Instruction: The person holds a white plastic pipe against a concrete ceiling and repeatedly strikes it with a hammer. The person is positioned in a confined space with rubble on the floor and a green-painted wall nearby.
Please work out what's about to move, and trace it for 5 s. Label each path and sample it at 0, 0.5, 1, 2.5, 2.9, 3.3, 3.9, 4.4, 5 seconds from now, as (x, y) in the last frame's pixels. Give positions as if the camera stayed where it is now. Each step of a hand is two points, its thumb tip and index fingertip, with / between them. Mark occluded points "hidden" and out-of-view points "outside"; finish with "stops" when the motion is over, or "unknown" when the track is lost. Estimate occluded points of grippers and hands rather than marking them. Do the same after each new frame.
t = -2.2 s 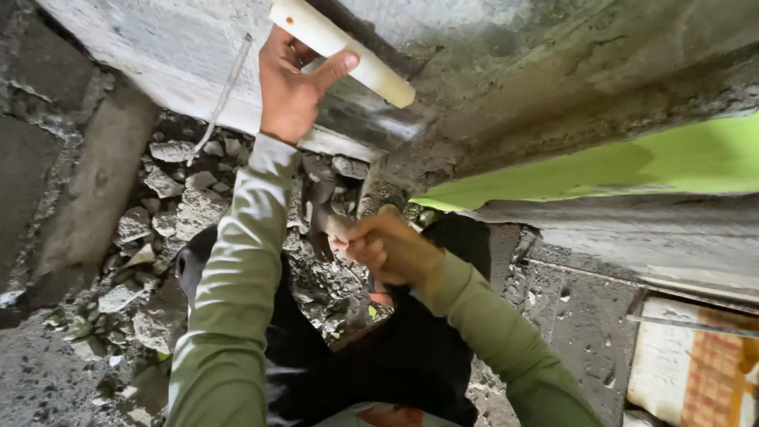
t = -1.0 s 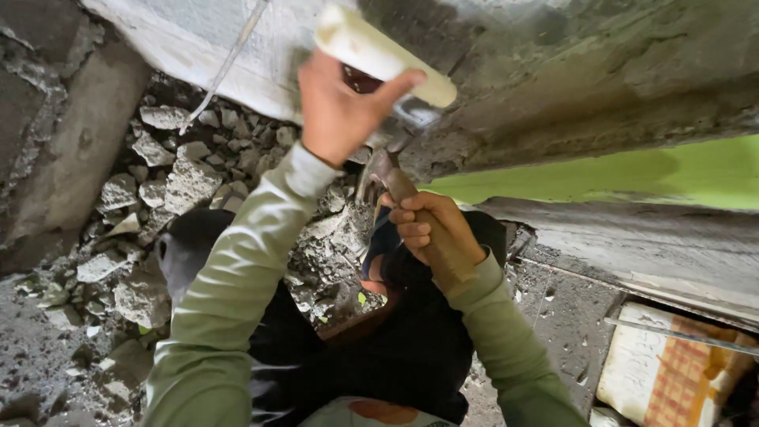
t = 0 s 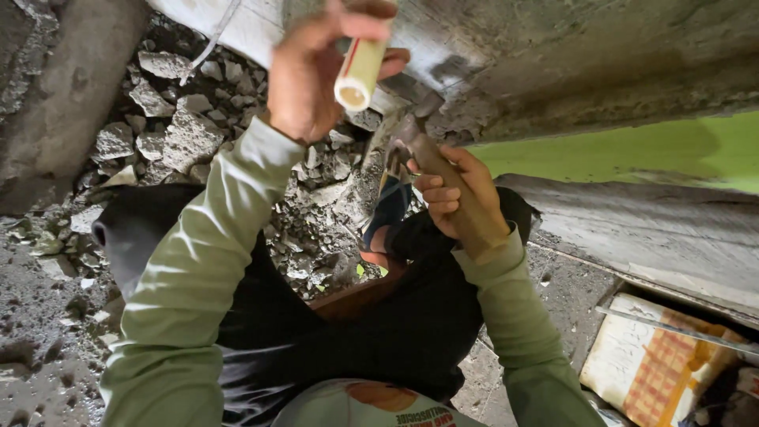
white plastic pipe with red stripe: (368, 50) (319, 37) (425, 32) (418, 1) (419, 1) outside (414, 6) (409, 4) (403, 16)
claw hammer with wooden handle: (439, 176) (446, 188) (517, 200) (469, 189) (448, 189) (434, 184) (453, 150) (447, 164) (441, 203)
left hand: (355, 25)/(374, 34) (335, 67)/(336, 1) (426, 58)/(434, 7) (418, 10)/outside (415, 17)/outside (416, 18)/outside (419, 26)/outside (410, 20)/outside (409, 40)/outside
right hand: (448, 151)/(418, 163) (439, 169)/(424, 168) (484, 201)/(499, 181) (454, 159)/(467, 155) (431, 181)/(445, 164) (415, 179)/(429, 164) (441, 164)/(457, 135) (432, 160)/(443, 148) (426, 171)/(433, 190)

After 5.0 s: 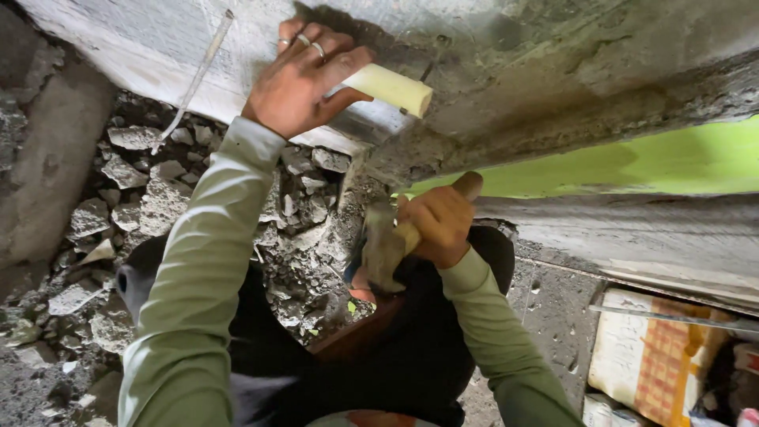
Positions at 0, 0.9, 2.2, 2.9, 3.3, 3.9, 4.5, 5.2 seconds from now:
white plastic pipe with red stripe: (358, 75) (363, 84) (368, 91) (389, 80) (400, 99) (408, 94) (422, 94) (434, 102)
claw hammer with wooden handle: (415, 228) (423, 216) (419, 212) (406, 212) (417, 214) (500, 202) (590, 166) (394, 96)
left hand: (366, 92)/(368, 52) (373, 102)/(369, 62) (379, 101)/(385, 71) (388, 100)/(391, 68) (391, 97)/(415, 112) (402, 92)/(429, 102) (418, 84)/(434, 107) (434, 91)/(451, 141)
right hand: (397, 201)/(407, 217) (397, 204)/(414, 197) (393, 205)/(408, 195) (384, 198)/(395, 193) (395, 210)/(405, 194) (465, 216)/(488, 185) (541, 166)/(576, 171) (458, 128)/(407, 28)

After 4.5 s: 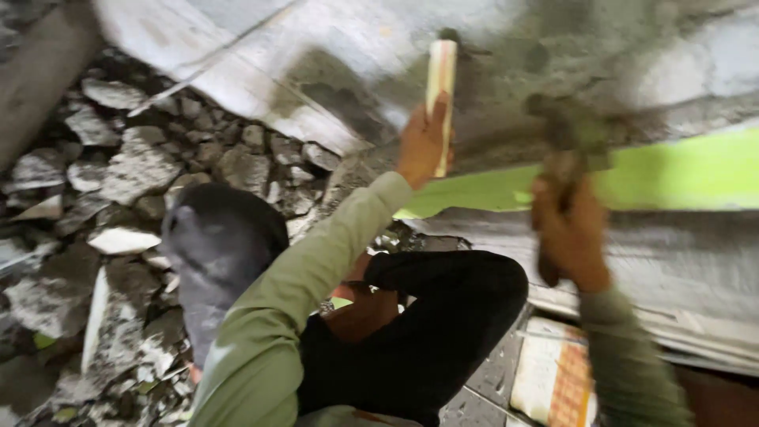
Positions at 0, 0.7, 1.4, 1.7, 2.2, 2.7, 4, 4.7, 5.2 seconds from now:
white plastic pipe with red stripe: (440, 107) (447, 115) (447, 99) (445, 96) (448, 91) (445, 96) (445, 98) (442, 91) (448, 93)
claw hammer with wooden handle: (565, 178) (466, 83) (361, 46) (387, 37) (379, 29) (395, 40) (430, 61) outside (362, 41)
left hand: (442, 97)/(446, 120) (450, 106)/(455, 150) (461, 109)/(444, 126) (458, 108)/(442, 122) (460, 102)/(445, 121) (458, 104)/(444, 117) (458, 106)/(442, 109) (456, 106)/(435, 106) (449, 124)/(447, 127)
right hand: (531, 174)/(552, 183) (512, 111)/(489, 35) (435, 51)/(344, 20) (451, 45)/(328, 8) (429, 64)/(373, 1) (433, 77)/(386, 15) (512, 82)/(393, 38) (484, 22)/outside (450, 40)/(357, 16)

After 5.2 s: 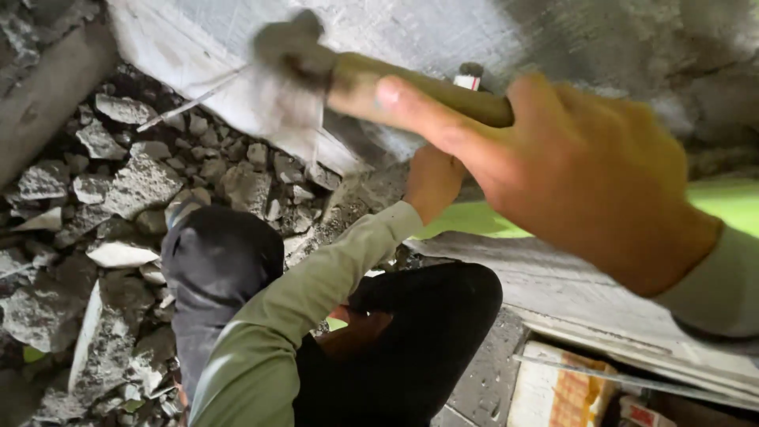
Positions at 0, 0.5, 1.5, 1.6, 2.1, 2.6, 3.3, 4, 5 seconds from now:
white plastic pipe with red stripe: (458, 128) (458, 144) (448, 166) (451, 163) (455, 155) (433, 139) (440, 134) stops
claw hammer with wooden handle: (397, 93) (497, 137) (486, 313) (485, 315) (477, 316) (474, 315) (491, 264) (438, 197) (474, 222)
left hand: (457, 158)/(454, 160) (473, 155)/(455, 124) (450, 183)/(448, 154) (453, 179)/(448, 151) (457, 174)/(452, 146) (427, 146)/(441, 119) (441, 143)/(442, 110) (435, 144)/(437, 114) (435, 147)/(432, 116)
right hand: (477, 98)/(396, 73) (544, 188)/(528, 133) (468, 330)/(488, 320) (467, 330)/(492, 316) (458, 327)/(482, 313) (457, 324)/(470, 319) (469, 227)/(478, 231) (419, 197)/(414, 198) (449, 205)/(453, 215)

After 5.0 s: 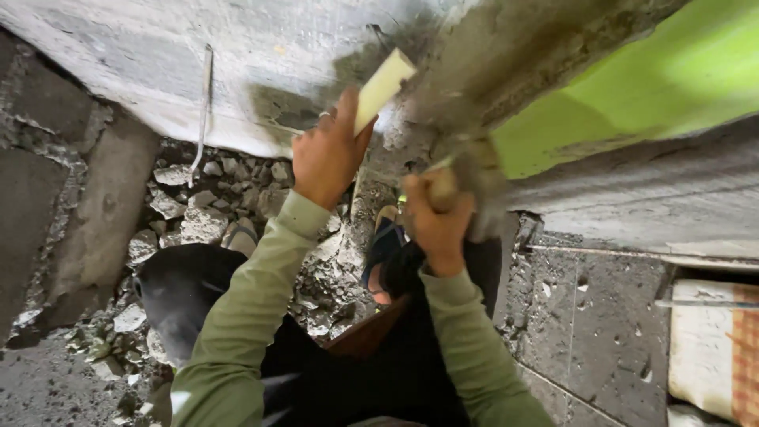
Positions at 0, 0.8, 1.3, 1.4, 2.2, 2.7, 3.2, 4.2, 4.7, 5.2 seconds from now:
white plastic pipe with red stripe: (366, 104) (371, 106) (366, 102) (361, 116) (357, 119) (357, 120) (356, 119) (358, 116) (356, 114) (376, 126)
claw hammer with wooden handle: (445, 187) (438, 166) (424, 166) (438, 183) (439, 188) (442, 195) (434, 197) (422, 212) (423, 196) (416, 174)
left hand: (376, 118)/(351, 89) (372, 121)/(353, 94) (373, 118)/(349, 87) (365, 130)/(359, 94) (358, 128)/(361, 97) (361, 127)/(361, 96) (361, 127)/(357, 97) (359, 125)/(355, 104) (353, 124)/(349, 104) (369, 143)/(367, 116)
right hand: (407, 179)/(413, 189) (394, 162)/(403, 171) (389, 165)/(389, 188) (398, 176)/(405, 179) (414, 167)/(420, 174) (415, 178)/(417, 197) (405, 177)/(412, 200) (384, 191)/(395, 169) (400, 175)/(406, 179) (388, 157)/(394, 160)

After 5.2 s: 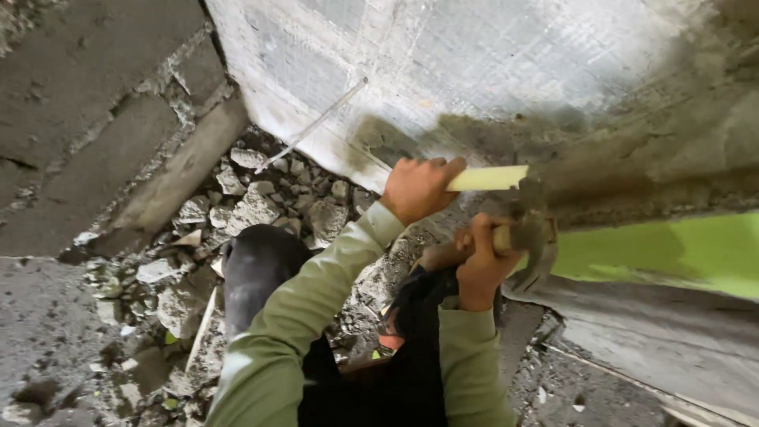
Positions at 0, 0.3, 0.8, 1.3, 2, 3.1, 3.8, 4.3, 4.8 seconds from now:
white plastic pipe with red stripe: (463, 179) (427, 151) (339, 95) (367, 99) (367, 89) (239, 4) (205, 60) (194, 60) (194, 59)
claw hammer with wooden handle: (500, 238) (468, 252) (472, 249) (457, 240) (470, 237) (472, 234) (475, 232) stops
left hand: (450, 191)/(458, 168) (423, 161)/(415, 145) (316, 84)/(358, 98) (359, 91)/(387, 101) (372, 85)/(381, 89) (230, 7)/outside (188, 62)/(216, 52) (176, 63)/(204, 50) (177, 63)/(204, 49)
right hand: (481, 214)/(484, 219) (481, 211)/(477, 225) (481, 210)/(488, 223) (461, 203)/(468, 214) (473, 203)/(482, 216) (477, 200)/(486, 214) (481, 197)/(489, 210) (489, 196)/(497, 211) (494, 193)/(494, 206)

